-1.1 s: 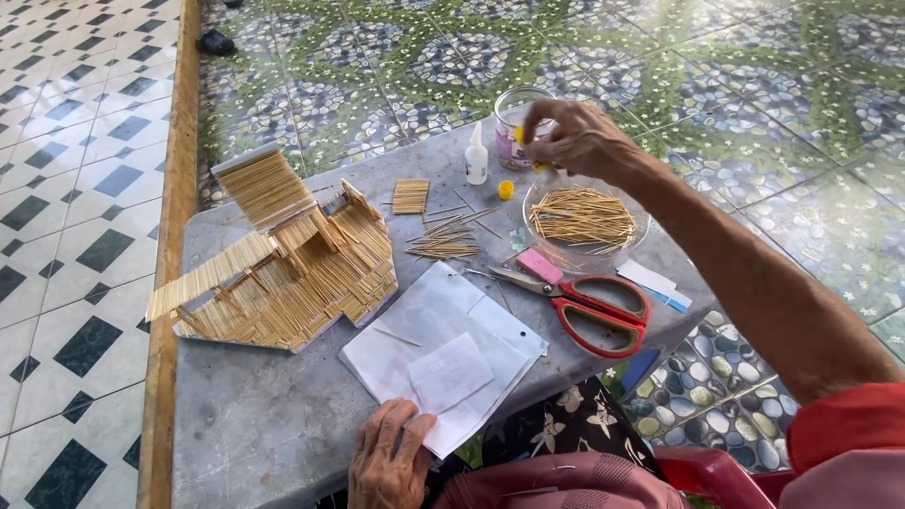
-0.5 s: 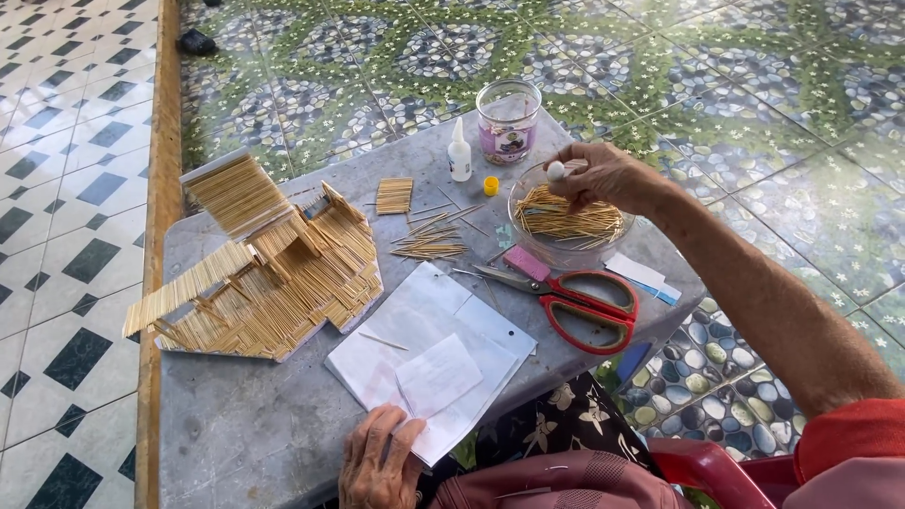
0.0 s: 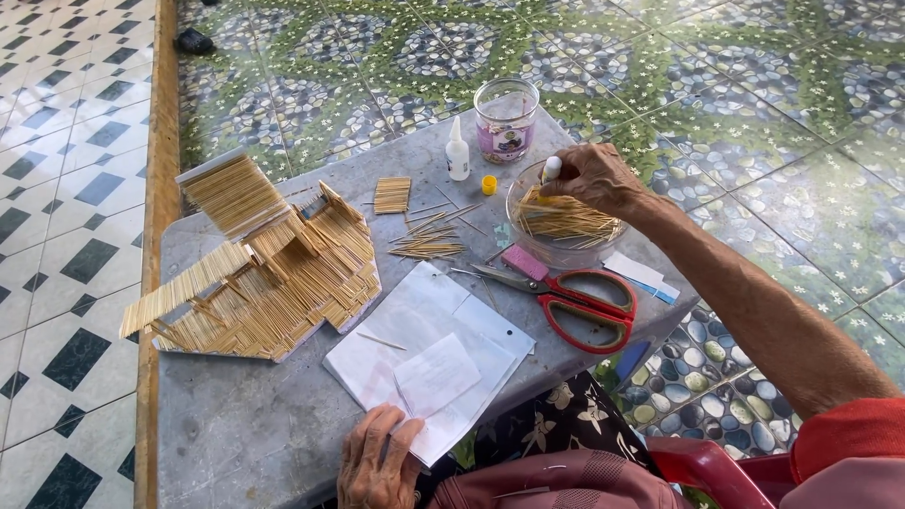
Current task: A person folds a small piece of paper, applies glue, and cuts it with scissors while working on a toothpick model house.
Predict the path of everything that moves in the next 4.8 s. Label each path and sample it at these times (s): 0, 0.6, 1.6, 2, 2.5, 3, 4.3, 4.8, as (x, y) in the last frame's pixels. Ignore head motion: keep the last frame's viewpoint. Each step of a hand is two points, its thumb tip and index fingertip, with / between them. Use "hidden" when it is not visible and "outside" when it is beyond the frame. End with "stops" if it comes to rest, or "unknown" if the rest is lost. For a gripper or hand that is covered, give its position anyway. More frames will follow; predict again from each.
right hand: (542, 195)/(546, 177) (537, 179)/(540, 165) (539, 180)/(555, 173) (540, 210)/(545, 205) (551, 215)/(551, 217) (567, 202)/(563, 206) (560, 219)/(555, 218) (572, 220)/(568, 221)

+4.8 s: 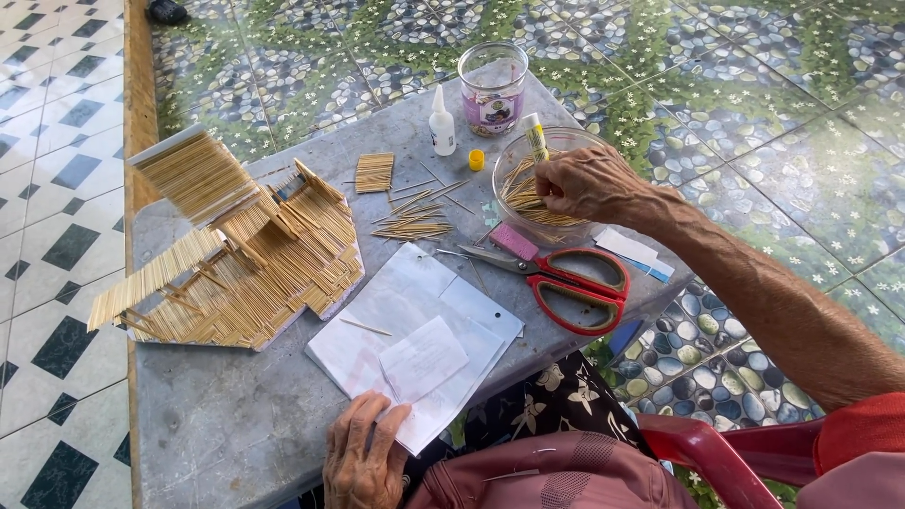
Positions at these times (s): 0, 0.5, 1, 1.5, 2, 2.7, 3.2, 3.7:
wooden toothpick: hidden hidden hidden hidden (483, 184) (611, 222) (610, 233) (613, 237)
right hand: (562, 195)/(558, 196) (548, 192)/(548, 195) (553, 188)/(552, 191) (604, 195)/(608, 193) (513, 201)/(513, 205) (628, 238)/(631, 239) (640, 226)/(638, 235) (625, 238)/(621, 233)

